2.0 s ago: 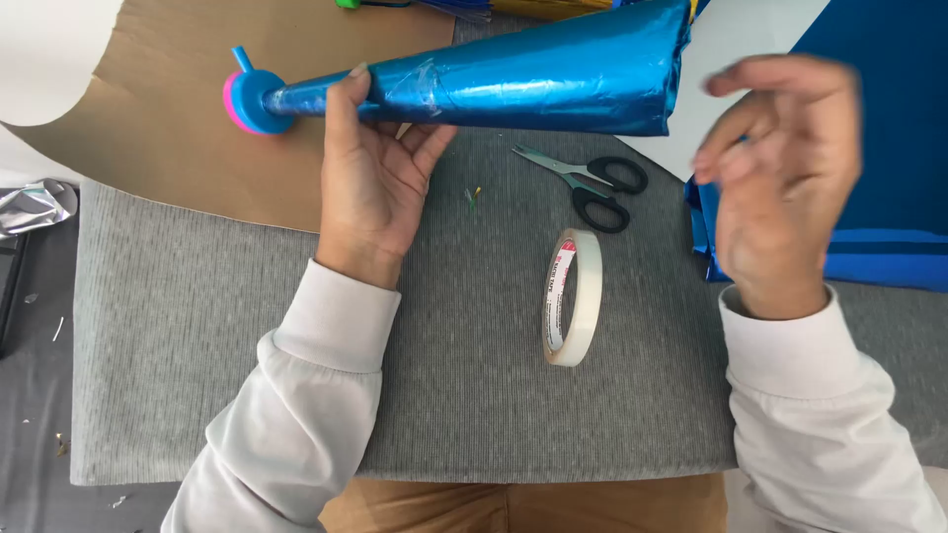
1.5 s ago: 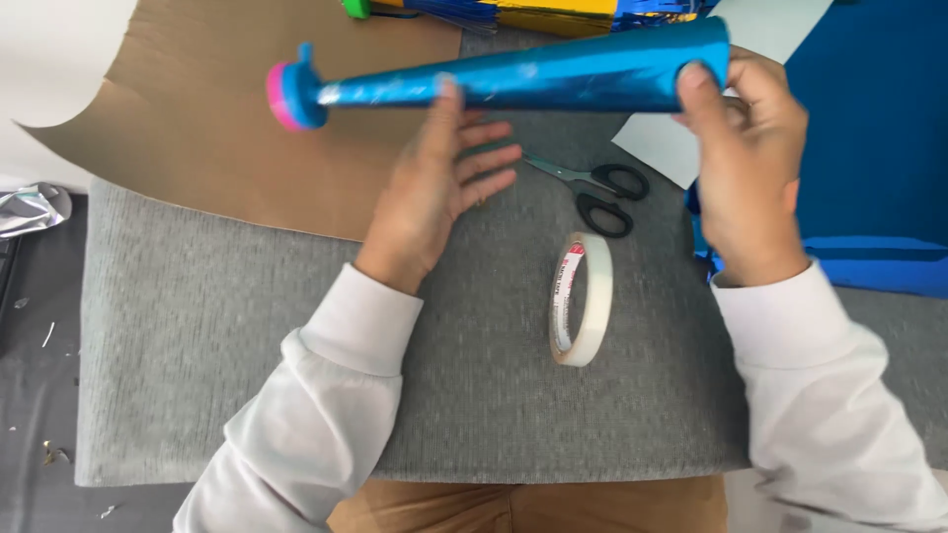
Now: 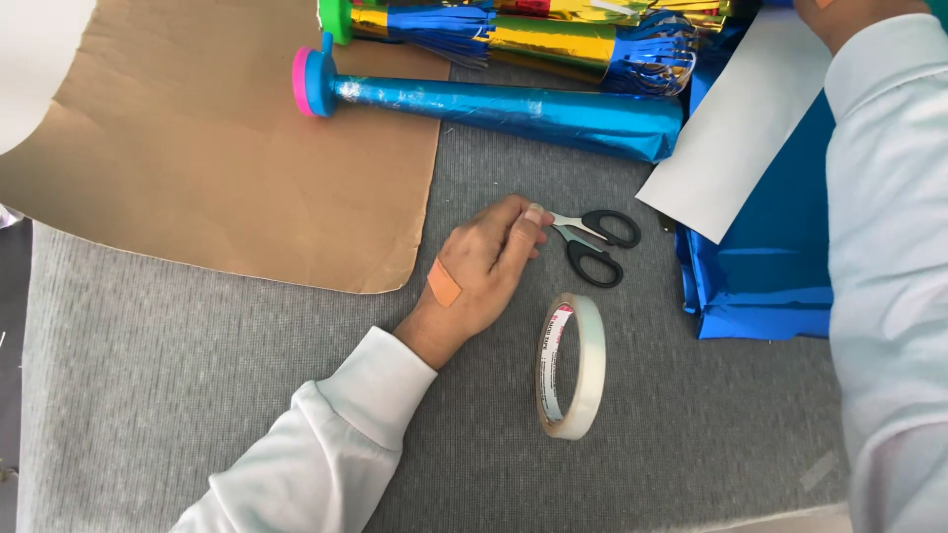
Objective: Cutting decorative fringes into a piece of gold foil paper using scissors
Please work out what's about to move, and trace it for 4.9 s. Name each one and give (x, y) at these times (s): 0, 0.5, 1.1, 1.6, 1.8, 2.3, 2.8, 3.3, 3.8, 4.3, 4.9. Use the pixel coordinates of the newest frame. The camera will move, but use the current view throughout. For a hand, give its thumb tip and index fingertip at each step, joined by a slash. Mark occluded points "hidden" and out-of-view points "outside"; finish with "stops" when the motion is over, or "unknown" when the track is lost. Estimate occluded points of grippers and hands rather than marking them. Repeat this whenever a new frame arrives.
gold foil sheet with white back: (736, 126) (739, 131) (763, 131) (761, 240) (526, 192) (549, 216) (619, 253) (559, 196) (597, 248) (601, 257) (584, 280)
roll of clear tape: (570, 366) (570, 366) (570, 366) (570, 366) (570, 366) (570, 366) (570, 366) (613, 355) (754, 230) (772, 234) (772, 234)
left hand: (530, 207)/(546, 224) (535, 215)/(549, 231) (535, 223)/(553, 237) (533, 198)/(578, 235) (467, 177)/(552, 185) (512, 220)/(525, 192) (542, 243)/(554, 172) (489, 198)/(489, 170) (531, 239)/(539, 218) (537, 273)/(508, 216) (517, 269)/(520, 234)

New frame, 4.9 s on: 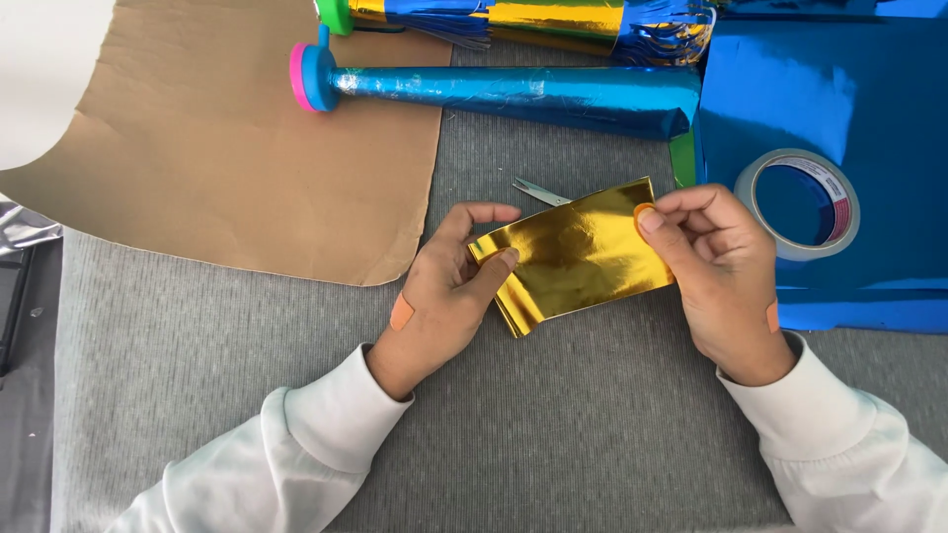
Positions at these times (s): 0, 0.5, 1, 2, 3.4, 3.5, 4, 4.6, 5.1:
gold foil sheet with white back: (573, 258) (571, 258) (572, 258) (597, 241) (593, 249) (592, 249) (595, 241) (625, 207) (616, 213)
left hand: (514, 252)/(518, 216) (511, 255)/(518, 217) (513, 254)/(519, 222) (526, 255)/(525, 272) (493, 231)/(510, 238) (490, 228)/(510, 234) (501, 237)/(519, 239) (544, 282)/(547, 267) (533, 271)/(538, 273)
right hand: (644, 219)/(653, 213) (642, 221)/(653, 212) (647, 220)/(653, 208) (683, 202)/(689, 198) (686, 204)/(696, 202) (685, 204)/(695, 202) (691, 204)/(701, 201) (724, 177)/(738, 184) (708, 182)/(721, 188)

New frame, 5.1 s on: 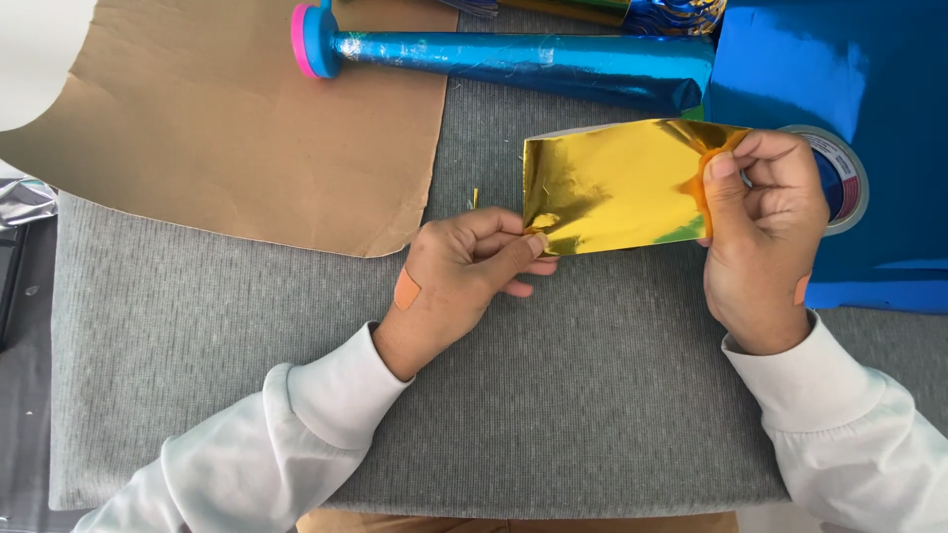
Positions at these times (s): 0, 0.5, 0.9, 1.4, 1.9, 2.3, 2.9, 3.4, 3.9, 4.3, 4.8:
gold foil sheet with white back: (625, 187) (601, 217) (602, 220) (633, 201) (595, 229) (626, 197) (626, 187) (610, 202) (602, 220) (604, 213) (600, 207)
left hand: (540, 246)/(544, 248) (501, 203)/(508, 198) (494, 199)/(497, 217) (542, 231)/(541, 232) (479, 203)/(495, 227) (534, 235)/(535, 247) (537, 241)/(531, 239) (530, 226)/(524, 221) (494, 199)/(509, 209) (512, 215)/(516, 204) (512, 209)/(517, 214)
right hand: (720, 155)/(733, 162) (695, 175)/(709, 172) (692, 174)/(703, 172) (711, 165)/(724, 165) (689, 180)/(705, 180) (724, 159)/(736, 164) (725, 160)/(739, 166) (708, 169)/(721, 172) (698, 181)/(714, 184) (702, 175)/(717, 177) (701, 177)/(716, 176)

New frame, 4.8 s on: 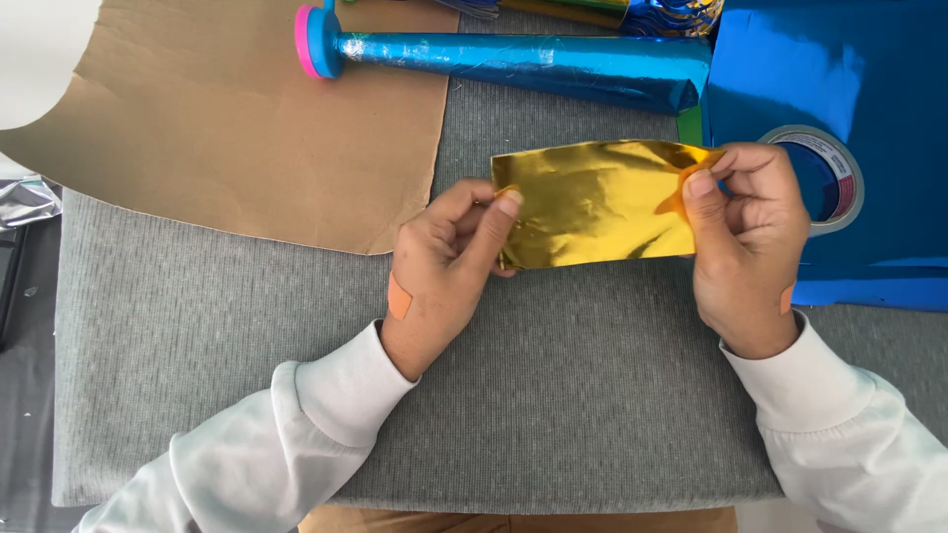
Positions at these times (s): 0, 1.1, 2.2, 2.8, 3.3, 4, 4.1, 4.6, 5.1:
gold foil sheet with white back: (600, 204) (588, 199) (557, 193) (535, 171) (519, 122) (550, 154) (553, 155) (558, 157) (562, 162)
black-handled scissors: hidden hidden hidden (610, 249) (663, 162) (720, 204) (713, 201) (701, 214) (694, 217)
left hand: (514, 206)/(518, 211) (517, 213)/(493, 243) (492, 205)/(496, 205) (477, 193)/(479, 165) (459, 168)/(453, 137) (489, 186)/(484, 168) (490, 188)/(487, 167) (499, 192)/(497, 160) (504, 194)/(505, 173)
right hand: (698, 175)/(713, 175) (672, 179)/(685, 171) (603, 241)/(612, 230) (627, 233)/(629, 209) (663, 195)/(648, 151) (705, 245)/(668, 165) (682, 231)/(671, 174) (648, 216)/(660, 223) (644, 220)/(654, 230)

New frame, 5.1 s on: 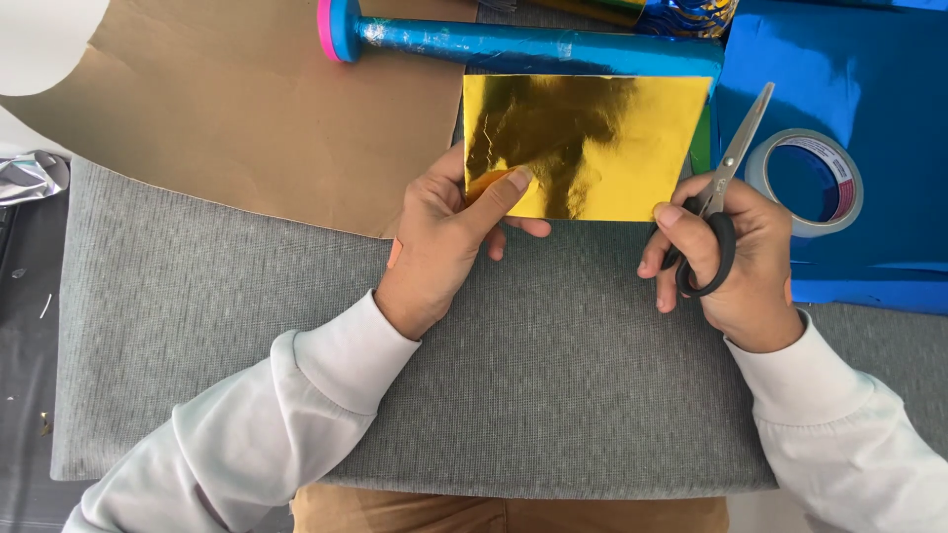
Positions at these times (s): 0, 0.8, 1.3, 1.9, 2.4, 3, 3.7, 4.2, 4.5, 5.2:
gold foil sheet with white back: (581, 148) (496, 136) (489, 129) (498, 137) (507, 131) (546, 103) (559, 101) (560, 101) (569, 92) (581, 109)
black-handled scissors: (714, 200) (651, 228) (603, 275) (607, 264) (617, 258) (648, 243) (658, 247) (657, 247) (664, 238) (671, 234)
left hand: (524, 176)/(524, 158) (523, 171)/(525, 164) (516, 168)/(538, 180) (531, 178)/(542, 184) (534, 176)/(545, 168) (478, 138)/(395, 25) (487, 148)/(500, 102) (485, 146)/(499, 99) (468, 135)/(495, 74) (481, 149)/(515, 93)
right hand: (657, 209)/(666, 220) (606, 245)/(600, 241) (561, 318)/(562, 282) (574, 287)/(567, 281) (584, 278)/(575, 277) (616, 260)/(602, 264) (622, 274)/(612, 263) (618, 268)/(620, 268) (622, 260)/(626, 264) (634, 253)/(630, 253)

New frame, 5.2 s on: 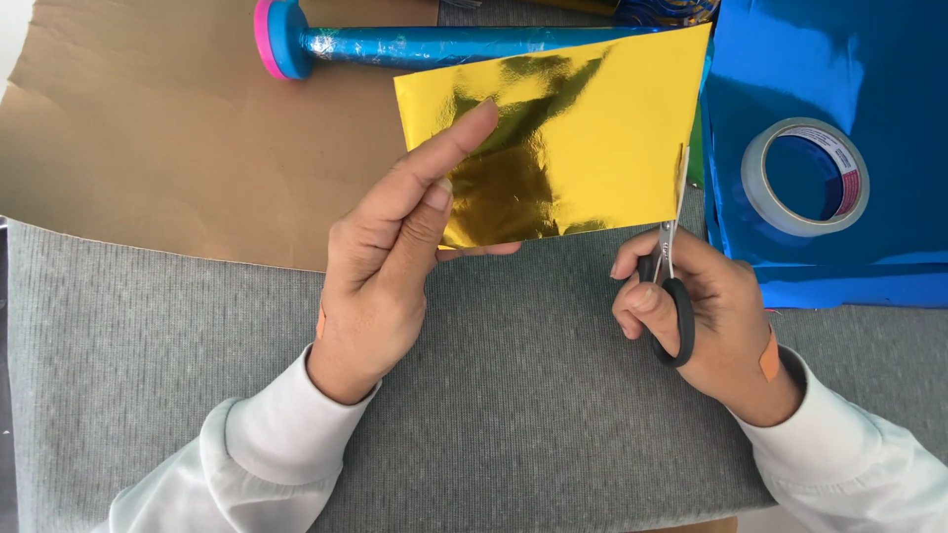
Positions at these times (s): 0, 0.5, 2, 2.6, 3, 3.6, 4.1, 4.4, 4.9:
gold foil sheet with white back: (554, 141) (555, 136) (584, 179) (581, 176) (592, 189) (591, 188) (575, 172) (523, 114) (531, 123)
black-handled scissors: (665, 259) (667, 255) (691, 265) (688, 262) (702, 264) (697, 258) (689, 262) (652, 266) (649, 279)
left hand: (441, 195)/(477, 123) (470, 206)/(478, 122) (498, 234)/(518, 163) (497, 235)/(516, 160) (504, 241)/(529, 174) (509, 244)/(531, 171) (512, 242)/(512, 157) (466, 198)/(435, 99) (470, 199)/(449, 105)
right hand: (626, 284)/(622, 279) (627, 281)/(625, 278) (664, 279)/(631, 251) (654, 272)/(644, 274) (677, 271)/(638, 239) (666, 258)/(637, 222) (668, 284)/(627, 254) (640, 328)/(594, 273) (638, 342)/(591, 278)

